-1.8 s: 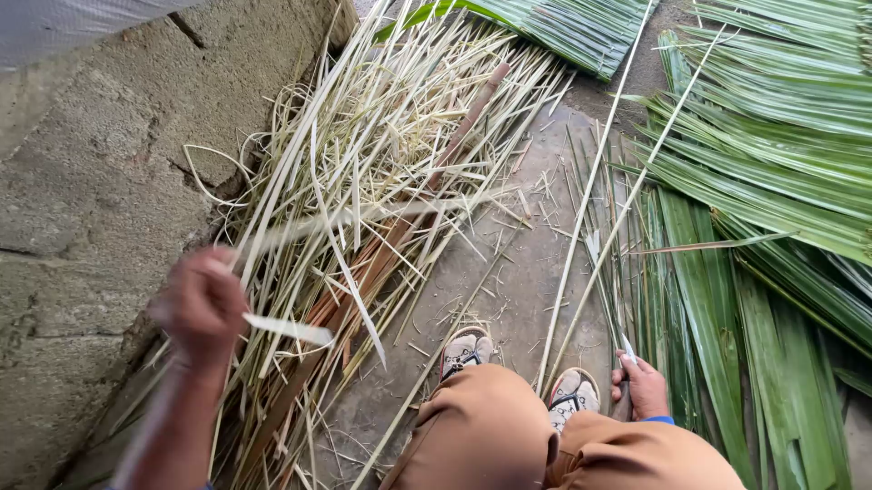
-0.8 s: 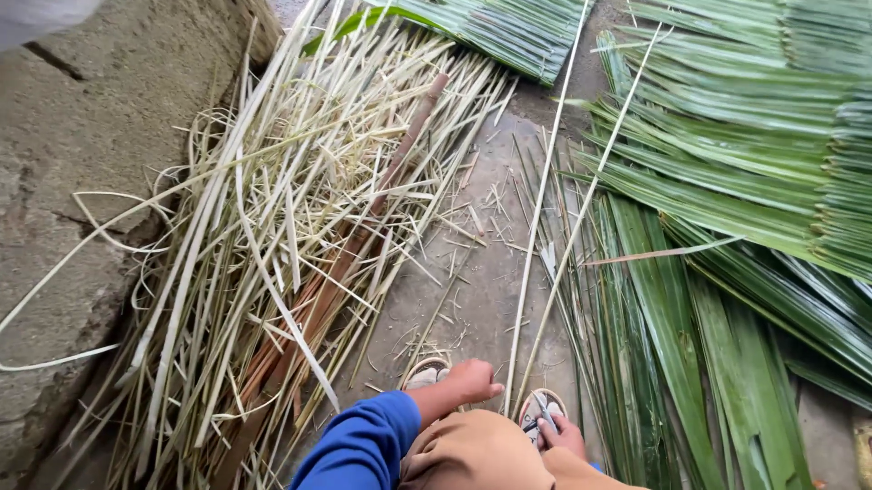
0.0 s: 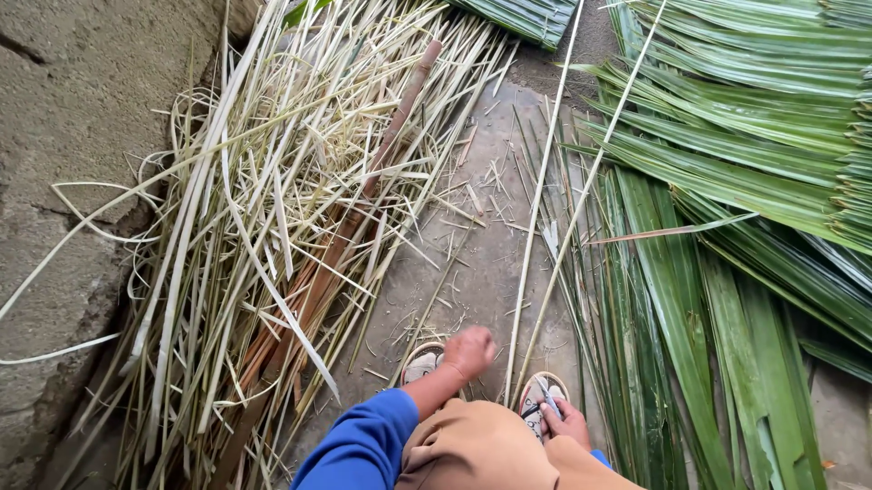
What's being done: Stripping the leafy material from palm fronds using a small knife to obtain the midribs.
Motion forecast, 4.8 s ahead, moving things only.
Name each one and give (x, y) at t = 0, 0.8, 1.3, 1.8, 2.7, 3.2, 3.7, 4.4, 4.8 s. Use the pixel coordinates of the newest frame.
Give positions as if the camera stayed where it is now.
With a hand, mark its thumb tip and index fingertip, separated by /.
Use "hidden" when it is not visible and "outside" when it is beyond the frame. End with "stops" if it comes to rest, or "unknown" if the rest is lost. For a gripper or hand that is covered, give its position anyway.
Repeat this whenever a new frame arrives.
small knife with wooden handle: (552, 404) (556, 406) (551, 409) (548, 411) (584, 376) (596, 317) (485, 308) (494, 327) (498, 321)
long pale palm rib strip: (586, 191) (586, 191) (586, 191) (576, 195) (568, 182) (552, 189) (518, 164) (500, 229) (471, 279)
narrow dark green palm strip: hidden (470, 205) (419, 298) stops
left hand: (492, 342)/(486, 344) (476, 198)/(479, 185) (522, 376)/(509, 365) (516, 383)/(506, 389) (509, 315)/(520, 311) (480, 313)/(481, 305) (456, 302)/(454, 300) (416, 379)/(419, 371) (375, 467)/(376, 461)
right hand: (544, 409)/(539, 400) (548, 408)/(545, 406) (542, 409)/(539, 406) (539, 413)/(534, 405) (589, 375)/(574, 371) (584, 306)/(572, 299) (474, 294)/(471, 301) (473, 303)/(469, 292) (484, 290)/(487, 295)

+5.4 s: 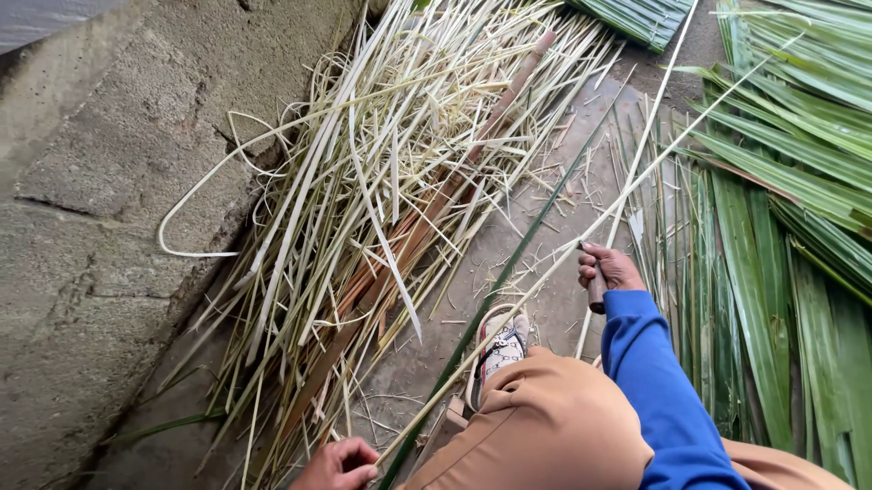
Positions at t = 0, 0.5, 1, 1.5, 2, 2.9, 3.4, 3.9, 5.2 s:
small knife with wooden handle: (594, 276) (586, 279) (547, 307) (551, 308) (557, 299) (563, 294) (584, 262) (564, 278) (634, 234)
long pale palm rib strip: (589, 233) (564, 250) (530, 271) (539, 262) (540, 261) (545, 248) (554, 240) (545, 240) (581, 235)
left hand: (374, 476)/(374, 471) outside/(347, 485) (433, 345)/(434, 332) (519, 289)/(523, 287) (498, 322)/(502, 320) (527, 267)/(532, 272) (524, 290)/(526, 290) (522, 274)/(526, 275) (536, 291)/(543, 297)
right hand: (587, 246)/(588, 246) (577, 250)/(577, 247) (536, 275)/(533, 269) (538, 277)/(538, 270) (544, 267)/(545, 262) (550, 256)/(550, 250) (572, 225)/(572, 218) (545, 244)/(544, 244) (622, 196)/(610, 194)

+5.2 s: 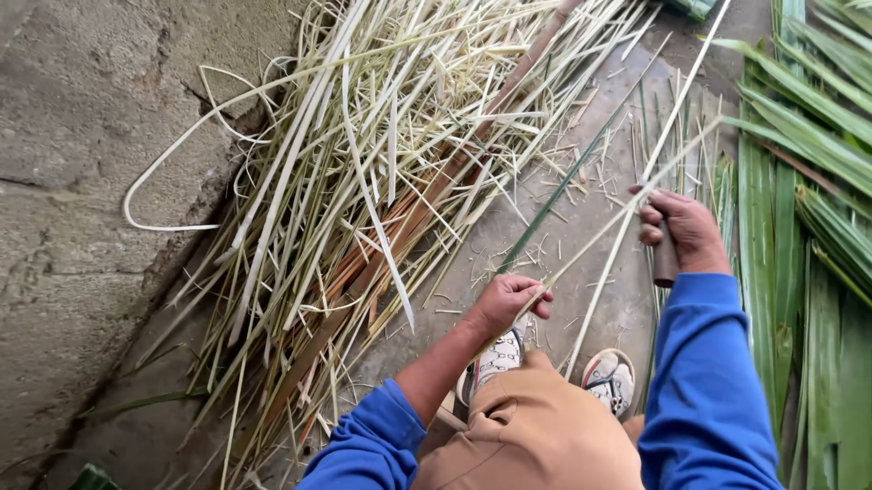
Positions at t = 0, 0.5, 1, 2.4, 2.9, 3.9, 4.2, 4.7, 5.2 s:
small knife with wooden handle: (661, 238) (744, 231) (867, 222) (744, 260) (746, 274) (737, 282) (738, 281) (747, 282) (746, 283)
long pale palm rib strip: (599, 234) (570, 296) (583, 217) (526, 215) (528, 228) (562, 185) (555, 186) (569, 187) hidden
left hand: (542, 292)/(549, 299) (534, 325)/(541, 333) (569, 285)/(565, 266) (454, 282)/(452, 285) (448, 343)/(442, 339) (492, 289)/(479, 276) (465, 290)/(464, 289) (462, 303)/(462, 301) (467, 291)/(466, 288)

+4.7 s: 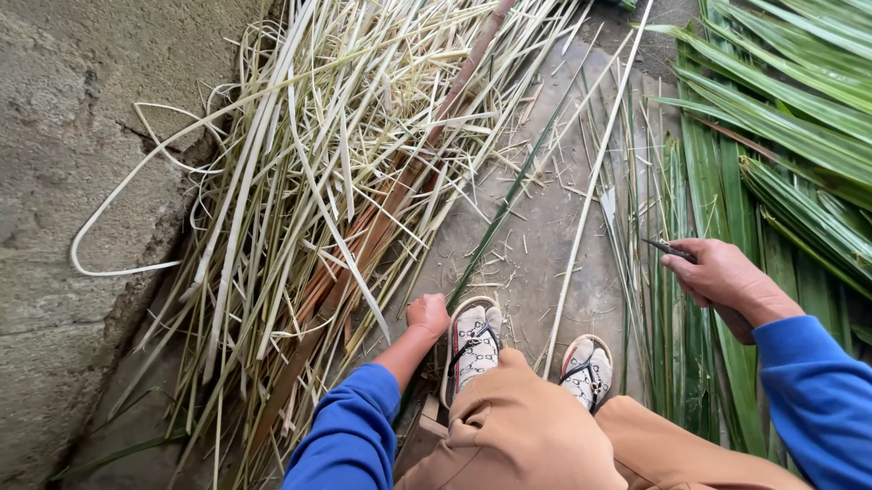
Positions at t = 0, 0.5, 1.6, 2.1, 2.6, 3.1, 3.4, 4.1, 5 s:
small knife with wooden handle: (692, 260) (692, 261) (655, 278) (675, 267) (711, 263) (640, 242) (630, 251) (635, 266) (623, 299)
long pale palm rib strip: (594, 180) (594, 180) (606, 142) (631, 126) (613, 126) (619, 107) (615, 120) (608, 124) (572, 132)
left hand: (437, 314)/(437, 312) (441, 302)/(439, 299) (547, 334)/(535, 328) (546, 278)/(543, 276) (556, 238)/(563, 240) (589, 172)/(618, 175) (593, 175)/(621, 176) (591, 172)/(616, 175) (558, 204)/(577, 207)
right hand: (671, 263)/(665, 267) (671, 265)/(665, 268) (642, 284)/(640, 282) (655, 274)/(662, 264) (690, 239)/(691, 234) (636, 242)/(643, 275) (623, 242)/(637, 272) (617, 259)/(640, 278) (587, 272)/(582, 268)

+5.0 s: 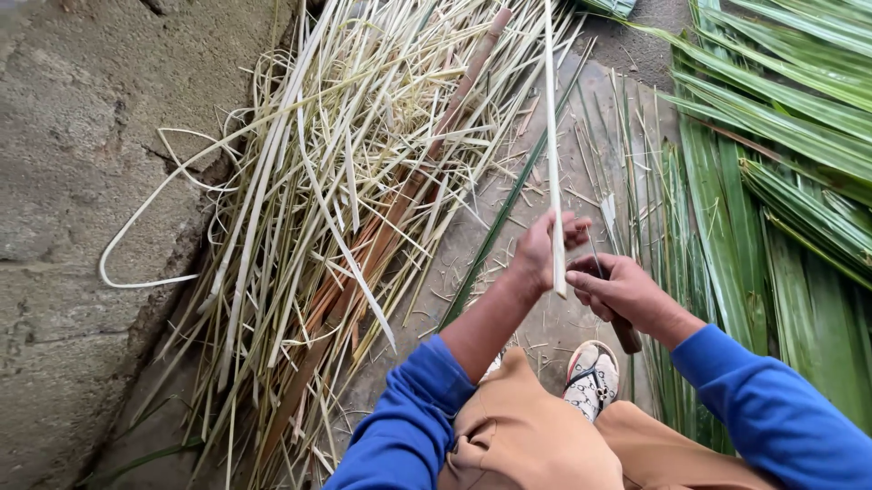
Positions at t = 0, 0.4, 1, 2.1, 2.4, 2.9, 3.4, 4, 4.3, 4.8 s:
small knife with wooden handle: (612, 302) (621, 313) (632, 295) (602, 333) (595, 334) (607, 336) (613, 297) (627, 227) (610, 227) (555, 241)
long pale palm rib strip: (552, 143) (526, 162) (603, 140) (587, 157) (588, 164) (588, 164) (596, 178) (600, 171) (576, 171) (526, 193)
left hand: (549, 212)/(568, 214) (521, 307)/(528, 288) (548, 295)/(565, 268) (540, 300)/(555, 309) (538, 297)/(551, 306) (538, 301)/(550, 312) (542, 321)/(553, 335) (506, 332)/(514, 354) (477, 347)/(484, 368) (434, 368)/(440, 389)
right hand: (575, 277)/(572, 273) (588, 276)/(583, 273) (617, 253)/(593, 242) (568, 304)/(551, 292) (563, 300)/(548, 291) (564, 303)/(548, 299) (580, 258)/(577, 253) (606, 191)/(598, 191) (583, 193)/(571, 189) (536, 211)/(533, 212)

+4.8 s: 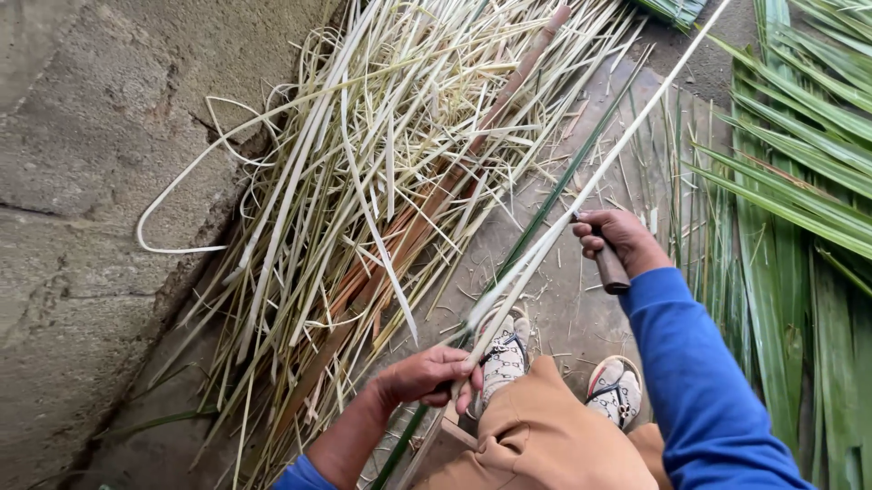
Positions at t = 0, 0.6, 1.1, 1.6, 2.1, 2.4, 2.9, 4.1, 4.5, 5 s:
small knife with wooden handle: (602, 249) (625, 243) (571, 291) (570, 298) (582, 287) (593, 280) (564, 294) (624, 265) (575, 292) (602, 288)
long pale palm rib strip: (583, 197) (601, 200) (565, 230) (568, 225) (570, 234) (578, 235) (566, 225) (595, 232) (559, 240) (575, 255)
left hand: (471, 365)/(474, 387) (436, 418)/(440, 438) (512, 264)/(513, 263) (521, 282)/(531, 293) (499, 317)/(507, 334) (483, 347)/(493, 358) (502, 291)/(507, 286) (465, 362)/(474, 372) (529, 269)/(535, 282) (513, 315)/(521, 331)
right hand: (585, 216)/(582, 217) (612, 205)/(606, 203) (560, 250)/(559, 245) (557, 261)/(552, 258) (570, 249)/(567, 247) (590, 242)/(582, 242) (554, 251)/(553, 247) (620, 219)/(604, 215) (569, 240)/(570, 239) (592, 240)/(590, 239)

